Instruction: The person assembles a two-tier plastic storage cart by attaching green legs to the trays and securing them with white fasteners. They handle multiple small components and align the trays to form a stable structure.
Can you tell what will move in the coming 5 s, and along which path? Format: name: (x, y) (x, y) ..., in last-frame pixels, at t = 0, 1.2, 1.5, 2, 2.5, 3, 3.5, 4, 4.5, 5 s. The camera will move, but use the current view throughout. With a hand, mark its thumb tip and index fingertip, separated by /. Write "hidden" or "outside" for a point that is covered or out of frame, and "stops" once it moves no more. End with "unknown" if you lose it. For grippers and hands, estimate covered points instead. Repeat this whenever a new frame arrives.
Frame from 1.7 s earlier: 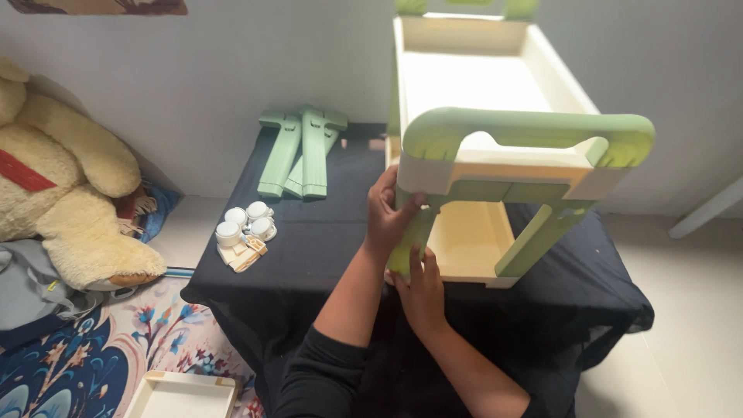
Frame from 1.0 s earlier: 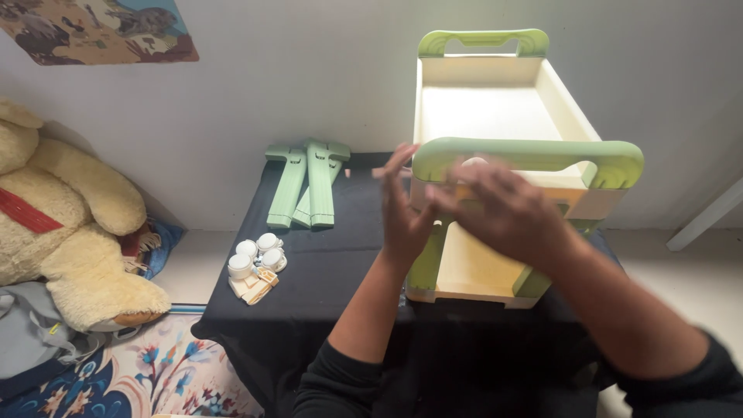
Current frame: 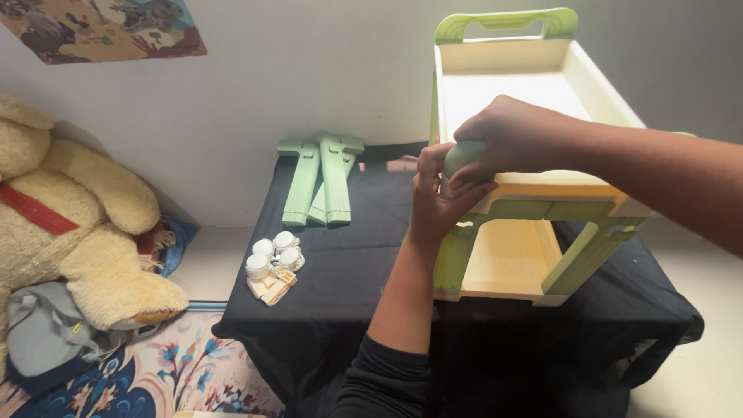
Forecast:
two-tier cream cart with green legs: (522, 180) (526, 178) (528, 180) (526, 183) (523, 181) (526, 184) (502, 176) (485, 185) (490, 180) (483, 176)
green arched cart handle: (557, 149) (583, 141) (587, 142) (584, 145) (585, 144) (595, 147) (565, 146) (511, 156) (517, 148) (546, 142)
left hand: (497, 185)/(462, 150) (499, 180)/(468, 134) (498, 183)/(476, 149) (497, 187)/(476, 147) (498, 187)/(474, 156) (503, 196)/(482, 161) (561, 155)/(551, 100) (674, 182)/(623, 168) (664, 172)/(629, 142) (515, 158)/(511, 127)
right hand: (460, 179)/(477, 161) (443, 134)/(480, 148) (448, 129)/(484, 149) (455, 122)/(486, 148) (459, 125)/(496, 148) (484, 121)/(501, 136) (567, 207)/(666, 160) (577, 199)/(625, 157) (580, 198)/(635, 156) (609, 188)/(641, 161)

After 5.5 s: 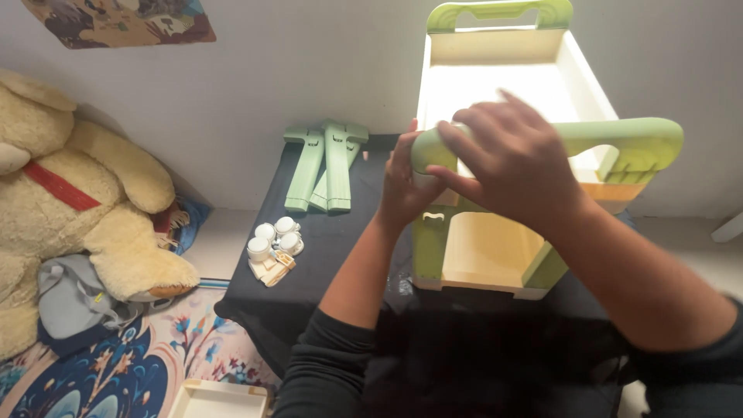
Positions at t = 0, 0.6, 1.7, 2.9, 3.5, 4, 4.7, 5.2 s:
two-tier cream cart with green legs: (505, 163) (504, 166) (495, 175) (495, 175) (495, 175) (495, 175) (509, 171) (461, 164)
green arched cart handle: (551, 139) (548, 136) (534, 100) (315, 249) (310, 245) stops
left hand: (456, 173)/(433, 136) (443, 167)/(420, 125) (419, 142)/(414, 114) (308, 304)/(283, 295) (330, 292)/(289, 284) (373, 293)/(344, 268) (473, 273)/(446, 242) (482, 263)/(452, 223)
right hand: (441, 169)/(463, 134) (405, 146)/(461, 128) (641, 162)/(692, 115) (336, 269)/(341, 234) (330, 291)/(320, 271) (437, 301)/(441, 287) (526, 268)/(561, 243) (473, 273)/(494, 260)

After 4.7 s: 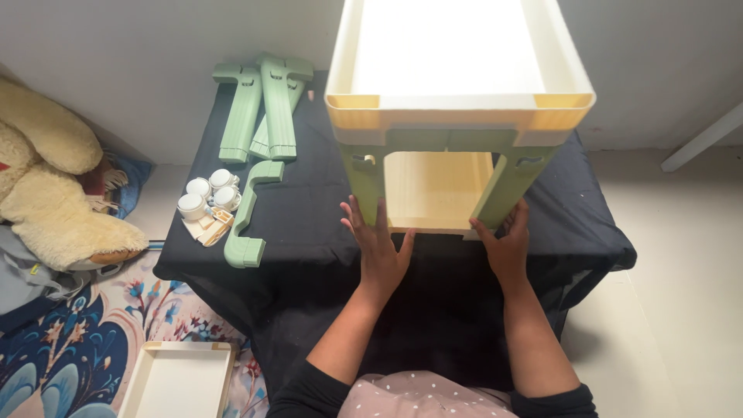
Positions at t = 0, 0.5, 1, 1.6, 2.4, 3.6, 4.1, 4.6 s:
two-tier cream cart with green legs: (447, 116) (388, 111) (377, 119) (435, 109) (485, 98) (431, 103) (404, 97) (390, 92)
green arched cart handle: hidden hidden hidden (452, 1) (452, 1) (452, 1) (452, 1) (426, 19)
left hand: (416, 230)/(382, 199) (416, 220)/(375, 179) (414, 194)/(365, 161) (351, 207)/(303, 165) (340, 109)/(304, 79) (447, 133)/(447, 82) (395, 146)/(353, 120) (407, 140)/(366, 110)
right hand: (472, 220)/(507, 192) (416, 230)/(438, 215) (402, 241)/(417, 207) (540, 177)/(610, 155) (527, 204)/(593, 193) (387, 242)/(422, 221) (427, 174)/(446, 151) (340, 117)/(388, 95)

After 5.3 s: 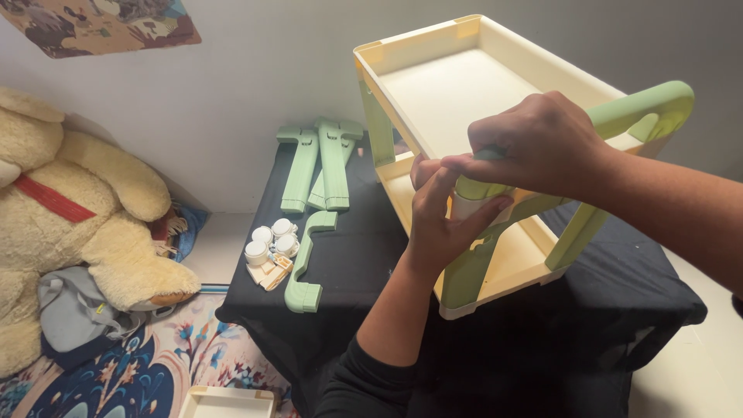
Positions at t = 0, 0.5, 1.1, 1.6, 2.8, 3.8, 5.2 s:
two-tier cream cart with green legs: (488, 157) (508, 160) (481, 168) (484, 177) (481, 177) (503, 149) (504, 169)
green arched cart handle: (592, 123) (614, 125) (545, 136) (552, 141) (518, 140) (560, 107) (556, 64)
left hand: (508, 201)/(483, 165) (487, 199)/(464, 152) (647, 143)/(608, 131) (627, 158)/(593, 152) (614, 161)/(587, 147) (478, 190)/(428, 133) (451, 194)/(416, 189)
right hand: (457, 165)/(493, 157) (593, 170)/(711, 83) (551, 191)/(611, 122) (542, 199)/(577, 141) (546, 199)/(568, 155) (620, 148)/(661, 98) (453, 143)/(491, 139)

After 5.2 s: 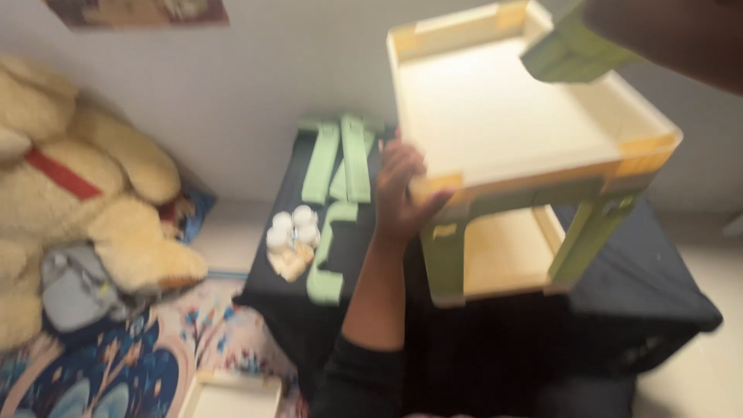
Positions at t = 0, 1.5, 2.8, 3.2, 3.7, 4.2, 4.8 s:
two-tier cream cart with green legs: (511, 163) (499, 163) (499, 163) (499, 163) (526, 162) (534, 157) (566, 146)
green arched cart handle: (580, 49) (444, 164) (331, 225) (339, 232) (331, 229) stops
left hand: (456, 185)/(419, 178) (367, 234)/(330, 192) (326, 271)/(311, 256) (349, 281)/(324, 262) (460, 274)/(446, 252) (487, 276)/(463, 228) (568, 178)/(519, 158)
right hand: (462, 132)/(502, 129) (526, 170)/(481, 168) (341, 294)/(329, 265) (364, 303)/(355, 280) (469, 288)/(493, 255) (492, 259)/(546, 217) (493, 233)/(467, 234)

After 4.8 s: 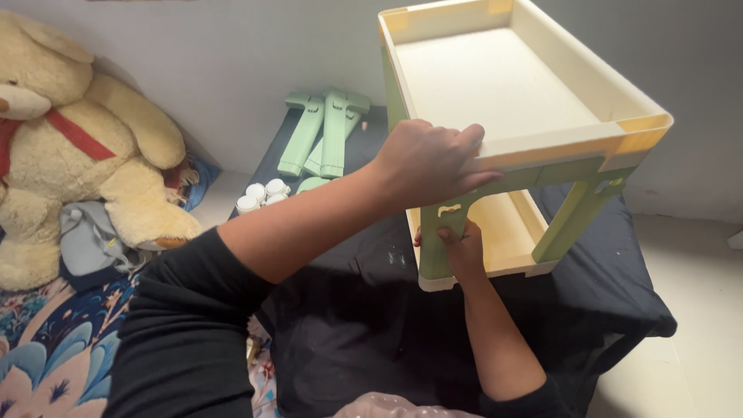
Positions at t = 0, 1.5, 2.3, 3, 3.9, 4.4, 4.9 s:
two-tier cream cart with green legs: (505, 145) (467, 151) (436, 148) (434, 144) (432, 146) (424, 150) (446, 149)
left hand: (503, 176)/(459, 154) (413, 153)/(389, 137) (542, 184)/(507, 147) (545, 179)/(504, 140) (416, 136)/(379, 122) (375, 205)/(309, 158) (384, 225)/(358, 203)
right hand: (444, 229)/(426, 229) (494, 218)/(581, 184) (466, 200)/(531, 177) (468, 200)/(530, 179) (476, 201)/(541, 180) (465, 247)/(496, 212) (473, 249)/(490, 233)

